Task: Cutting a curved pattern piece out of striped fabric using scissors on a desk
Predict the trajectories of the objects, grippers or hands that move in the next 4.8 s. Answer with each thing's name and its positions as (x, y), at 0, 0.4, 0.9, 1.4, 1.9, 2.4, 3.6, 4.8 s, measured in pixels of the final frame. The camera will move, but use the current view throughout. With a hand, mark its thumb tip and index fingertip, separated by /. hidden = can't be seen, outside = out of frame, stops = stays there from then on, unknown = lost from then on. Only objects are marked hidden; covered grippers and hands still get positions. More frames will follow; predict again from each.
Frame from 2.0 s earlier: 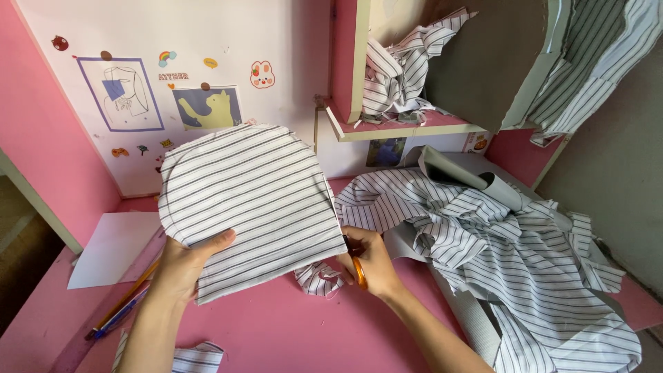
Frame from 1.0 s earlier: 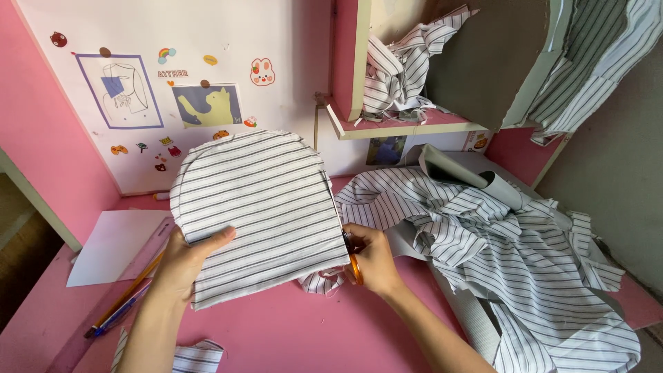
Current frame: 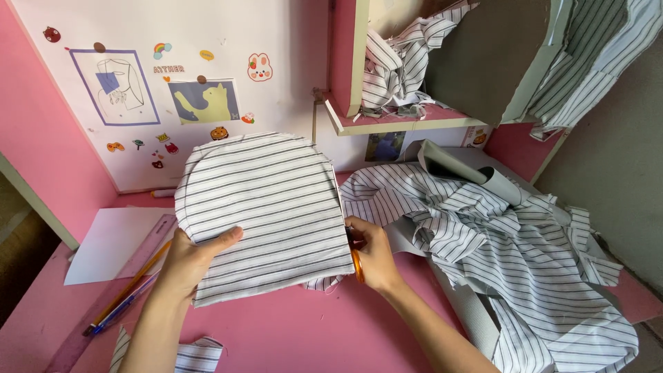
curved striped fabric piece: (262, 218) (261, 217) (263, 219) (262, 220) (255, 220) (254, 224) (253, 228) (251, 238)
left hand: (245, 233)/(231, 206) (244, 232)/(231, 206) (242, 242)/(231, 213) (245, 239)/(233, 210) (238, 235)/(228, 206) (236, 237)/(228, 212) (235, 242)/(229, 214) (230, 249)/(226, 216)
right hand: (327, 240)/(332, 235) (328, 241)/(333, 235) (330, 237)/(330, 238) (330, 238)/(329, 232) (329, 246)/(330, 238) (332, 246)/(332, 245) (334, 248)/(331, 242) (338, 247)/(337, 242)

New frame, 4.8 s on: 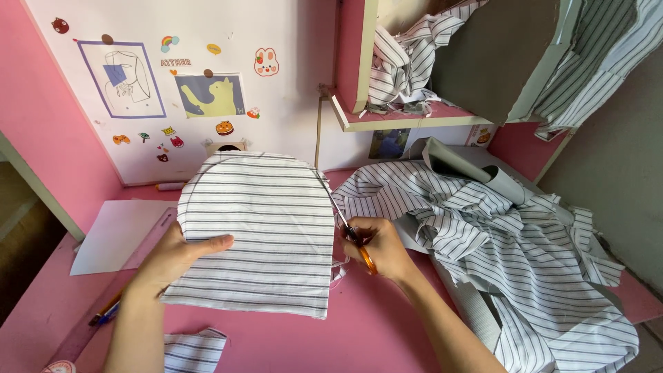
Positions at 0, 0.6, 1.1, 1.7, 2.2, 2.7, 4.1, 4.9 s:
curved striped fabric piece: (256, 232) (263, 243) (257, 246) (257, 250) (260, 251) (256, 254) (259, 266) (258, 273)
orange-handled scissors: (351, 234) (352, 235) (353, 237) (354, 238) (352, 239) (354, 240) (357, 242) (361, 245)
left hand: (235, 243)/(232, 210) (238, 247)/(239, 213) (233, 250)/(235, 218) (233, 253)/(236, 220) (235, 253)/(236, 220) (230, 253)/(233, 223) (230, 260)/(237, 231) (228, 269)/(238, 244)
right hand: (341, 243)/(341, 238) (340, 246)/(338, 243) (342, 247)/(338, 242) (342, 252)/(340, 249) (341, 251)/(339, 248) (341, 248)/(339, 244) (345, 254)/(346, 253) (353, 264)/(350, 260)

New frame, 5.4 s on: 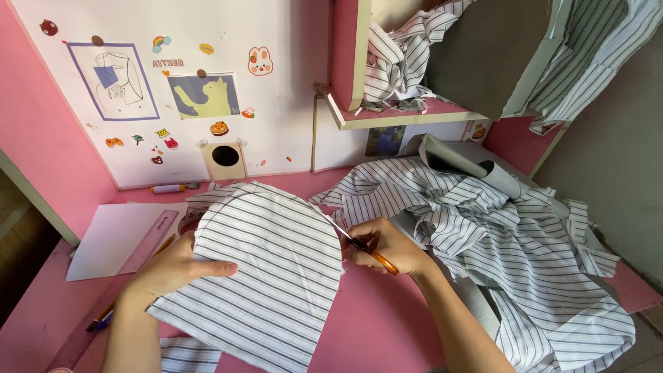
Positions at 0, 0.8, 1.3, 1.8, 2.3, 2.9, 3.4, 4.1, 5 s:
curved striped fabric piece: (259, 275) (257, 278) (262, 285) (262, 284) (262, 285) (266, 288) (265, 289) (270, 296) (268, 294)
orange-handled scissors: (357, 243) (360, 247) (359, 251) (356, 249) (356, 251) (354, 253) (354, 254) (350, 256) (366, 242)
left hand: (232, 271)/(240, 243) (227, 278)/(236, 249) (229, 281)/(239, 243) (231, 282)/(241, 245) (227, 282)/(238, 248) (235, 288)/(246, 251) (232, 287)/(243, 251) (243, 289)/(258, 256) (243, 288)/(256, 254)
right hand: (345, 259)/(342, 254) (350, 265)/(344, 257) (350, 264)/(345, 257) (348, 263)/(343, 258) (347, 263)/(341, 258) (343, 268)/(337, 261) (343, 267)/(341, 264) (334, 273)/(326, 262) (358, 266)/(356, 258)

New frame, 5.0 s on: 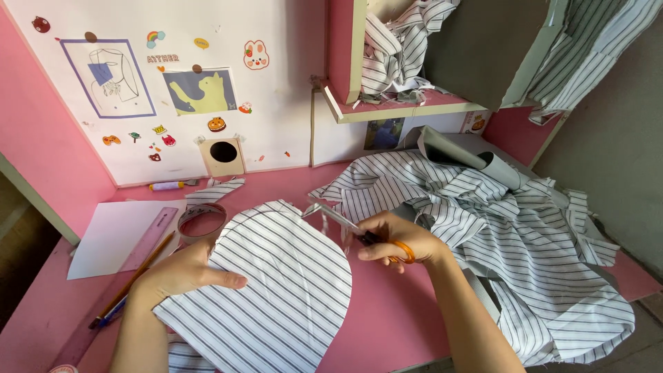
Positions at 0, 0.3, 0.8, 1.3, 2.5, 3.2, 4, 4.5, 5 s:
curved striped fabric piece: (268, 289) (281, 296) (292, 281) (293, 243) (212, 183) (214, 185) (257, 220) stops
orange-handled scissors: (366, 236) (359, 211) (360, 207) (384, 192) (346, 240) (348, 223) (353, 233) (351, 233) (351, 223)
left hand: (243, 283)/(256, 249) (257, 297)/(269, 266) (239, 229)/(253, 217) (265, 246)/(262, 236) (204, 212)/(204, 197) (202, 211)/(196, 192) (232, 227)/(225, 199) stops
right hand: (357, 259)/(356, 252) (351, 211)/(339, 221) (340, 228)/(339, 212) (358, 200)/(364, 190) (369, 232)/(318, 252) (337, 237)/(335, 234) (332, 232)/(333, 225) (334, 234)/(332, 219) (344, 230)/(338, 229)

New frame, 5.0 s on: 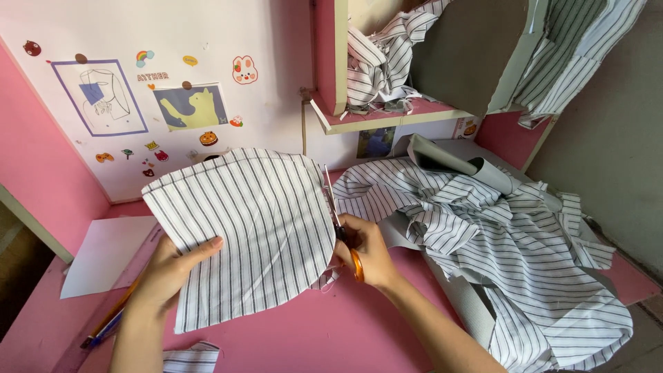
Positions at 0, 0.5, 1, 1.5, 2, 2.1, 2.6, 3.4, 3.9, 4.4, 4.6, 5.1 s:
left hand: (221, 241)/(218, 215) (226, 246)/(225, 219) (219, 245)/(219, 219) (215, 248)/(214, 230) (226, 249)/(224, 226) (229, 249)/(227, 231) (222, 248)/(224, 228) (214, 247)/(215, 240) (216, 242)/(211, 217) stops

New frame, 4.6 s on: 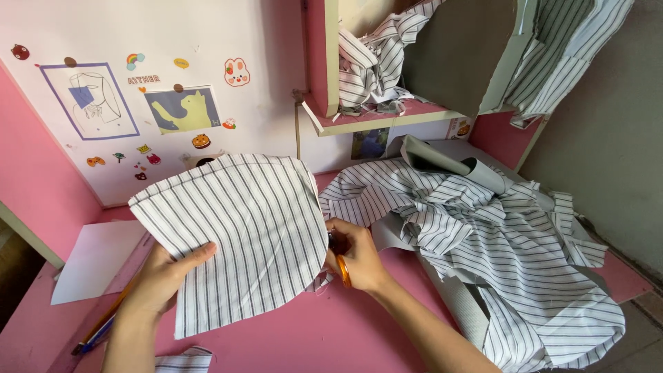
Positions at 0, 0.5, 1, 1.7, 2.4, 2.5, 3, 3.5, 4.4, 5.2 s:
curved striped fabric piece: (238, 238) (239, 238) (241, 256) (236, 261) (236, 261) (236, 261) (239, 262) (232, 262) (231, 264) (232, 269)
left hand: (212, 246)/(209, 219) (214, 248)/(207, 221) (213, 260)/(216, 234) (206, 264)/(210, 251) (206, 263)/(208, 248) (207, 262)/(208, 246) (208, 266)/(209, 251) (202, 259)/(205, 251) (202, 265)/(204, 255) (203, 267)/(208, 256)
right hand: (321, 247)/(316, 243) (324, 248)/(316, 239) (327, 247)/(323, 249) (318, 259)/(315, 251) (316, 259)/(316, 251) (316, 257)/(316, 250) (316, 257)/(315, 249) (311, 258)/(308, 248) (315, 262)/(312, 249) (321, 260)/(317, 250)

